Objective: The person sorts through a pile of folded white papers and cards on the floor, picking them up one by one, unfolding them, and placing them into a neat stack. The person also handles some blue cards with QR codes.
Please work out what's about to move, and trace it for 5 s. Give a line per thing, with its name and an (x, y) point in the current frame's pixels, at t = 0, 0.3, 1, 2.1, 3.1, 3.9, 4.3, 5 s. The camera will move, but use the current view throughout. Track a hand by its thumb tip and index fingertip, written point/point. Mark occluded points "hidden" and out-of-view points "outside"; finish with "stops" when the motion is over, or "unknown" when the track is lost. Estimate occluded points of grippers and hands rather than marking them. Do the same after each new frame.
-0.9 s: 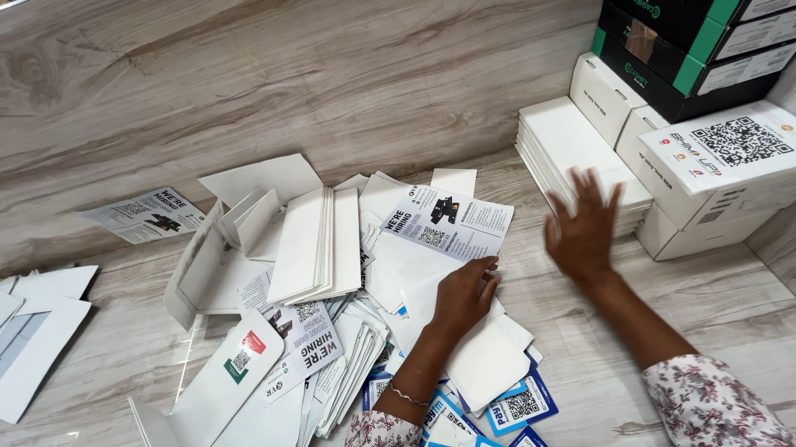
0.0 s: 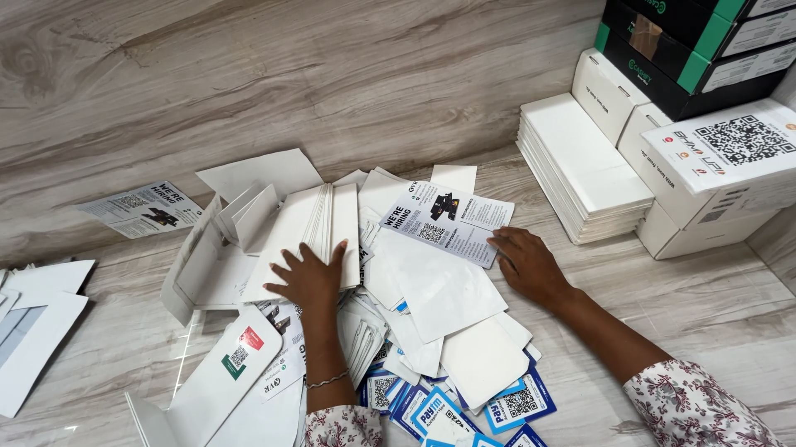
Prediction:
bunch of folded white cards with yellow mark: (289, 241) (289, 239) (290, 241) (300, 241) (424, 199) (495, 186) (495, 203) (468, 184)
left hand: (343, 246)/(298, 247) (312, 252)/(278, 267) (313, 257)/(269, 270) (334, 268)/(303, 252) (384, 231)/(406, 233) (480, 260)/(458, 211) (471, 254)/(467, 233) (474, 251)/(473, 243)
right hand: (499, 260)/(492, 240) (490, 263)/(487, 246) (489, 264)/(489, 252) (489, 265)/(489, 254) (497, 243)/(486, 242) (519, 230)/(526, 198) (508, 234)/(513, 208) (476, 269)/(503, 209)

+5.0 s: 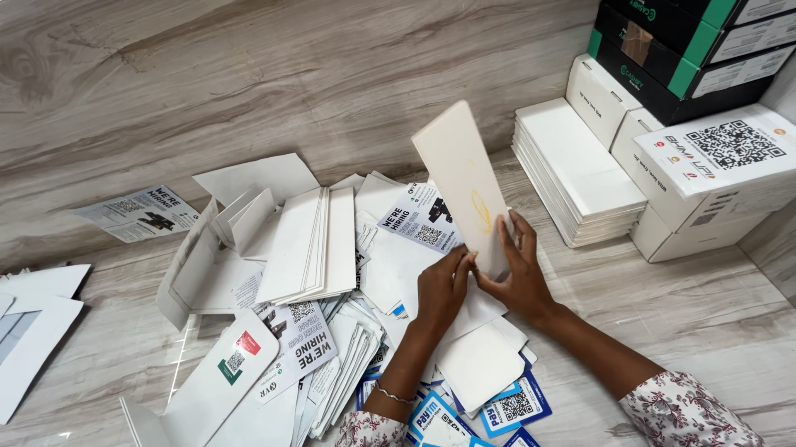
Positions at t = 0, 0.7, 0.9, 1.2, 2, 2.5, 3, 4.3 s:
bunch of folded white cards with yellow mark: (465, 189) (579, 154) stops
bunch of plain folded white cards: (290, 245) (290, 245) (290, 245) (290, 245) (290, 245) (295, 242) (304, 245) (428, 198)
We're Hiring flyer: (423, 217) (423, 217) (423, 217) (423, 217) (447, 234) (452, 233) (455, 233) (495, 235)
left hand: (472, 255)/(471, 247) (492, 283)/(476, 260) (492, 284)/(477, 260) (493, 284)/(473, 261) (458, 255)/(444, 246) (325, 256)/(281, 259) (330, 263)/(306, 252) (397, 236)/(410, 225)
right hand: (473, 274)/(500, 214) (572, 202)/(590, 179) (570, 203)/(590, 181) (575, 209)/(577, 194) (489, 266)/(487, 237) (474, 288)/(470, 265) unknown

